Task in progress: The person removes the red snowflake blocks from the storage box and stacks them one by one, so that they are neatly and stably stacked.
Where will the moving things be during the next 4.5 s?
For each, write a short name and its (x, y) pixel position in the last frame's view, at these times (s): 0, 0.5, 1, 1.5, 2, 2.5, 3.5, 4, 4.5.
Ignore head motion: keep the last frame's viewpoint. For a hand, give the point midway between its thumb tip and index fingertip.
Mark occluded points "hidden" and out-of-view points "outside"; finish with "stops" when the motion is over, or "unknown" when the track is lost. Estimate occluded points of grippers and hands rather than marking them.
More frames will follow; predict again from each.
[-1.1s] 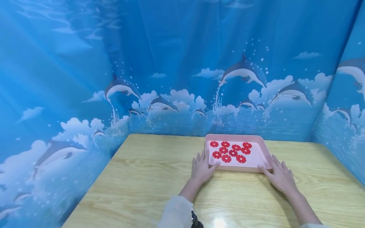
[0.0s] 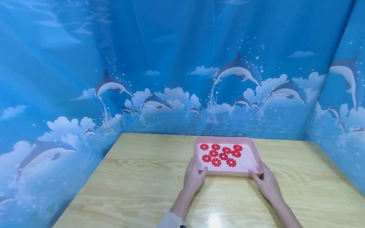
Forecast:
pink plastic tray: (226, 156) (223, 162) (220, 165) (219, 167) (218, 171) (215, 177) (213, 187) (212, 190) (212, 191)
left hand: (200, 160) (196, 166) (192, 171) (190, 173) (186, 175) (183, 180) (177, 191) (176, 195) (173, 174)
right hand: (255, 165) (253, 172) (251, 176) (250, 179) (248, 185) (246, 193) (244, 208) (244, 212) (239, 177)

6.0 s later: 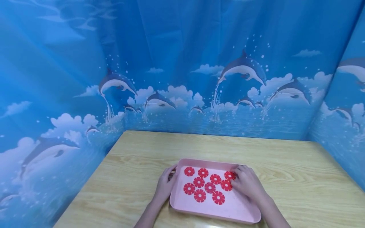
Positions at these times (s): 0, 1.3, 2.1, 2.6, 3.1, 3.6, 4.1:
red snowflake block: (230, 175) (228, 177) (228, 176) (235, 171) (253, 171) (268, 176) (267, 181)
right hand: (231, 176) (230, 177) (230, 178) (238, 174) (256, 174) (270, 179) (270, 183)

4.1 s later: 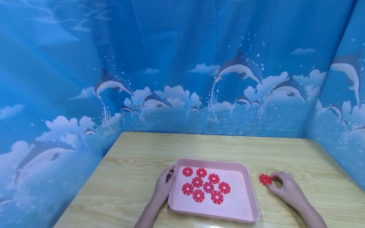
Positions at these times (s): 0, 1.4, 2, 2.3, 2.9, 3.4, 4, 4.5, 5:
red snowflake block: (265, 179) (266, 187) stops
right hand: (268, 182) (268, 188) (268, 189) (268, 184) (232, 182) (227, 187) stops

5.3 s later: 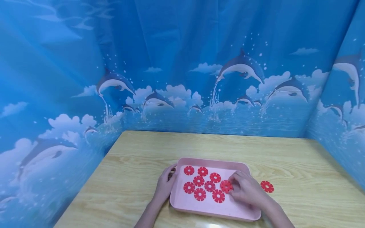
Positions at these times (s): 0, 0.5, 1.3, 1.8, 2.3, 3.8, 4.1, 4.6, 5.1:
red snowflake block: (226, 186) (232, 180) (260, 178) (270, 181) (268, 184) stops
right hand: (228, 188) (235, 183) (264, 181) (274, 184) (271, 187) stops

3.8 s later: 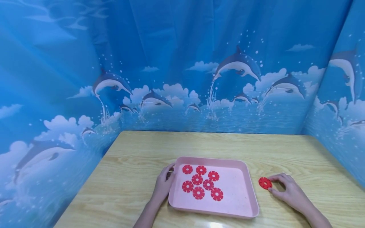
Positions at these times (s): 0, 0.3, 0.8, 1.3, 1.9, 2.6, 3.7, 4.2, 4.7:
right hand: (267, 184) (267, 184) (267, 184) (267, 184) (267, 184) (267, 184) (249, 175) (221, 186) (219, 194)

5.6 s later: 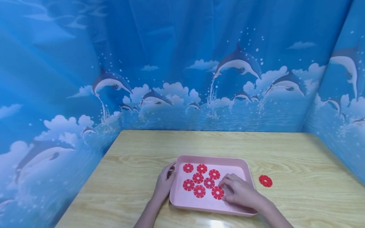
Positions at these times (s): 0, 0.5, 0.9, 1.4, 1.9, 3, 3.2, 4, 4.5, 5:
red snowflake block: (218, 193) (218, 193) (219, 192) (223, 185) (236, 178) (266, 176) (267, 177) stops
right hand: (220, 194) (221, 194) (222, 193) (227, 187) (242, 181) (270, 180) stops

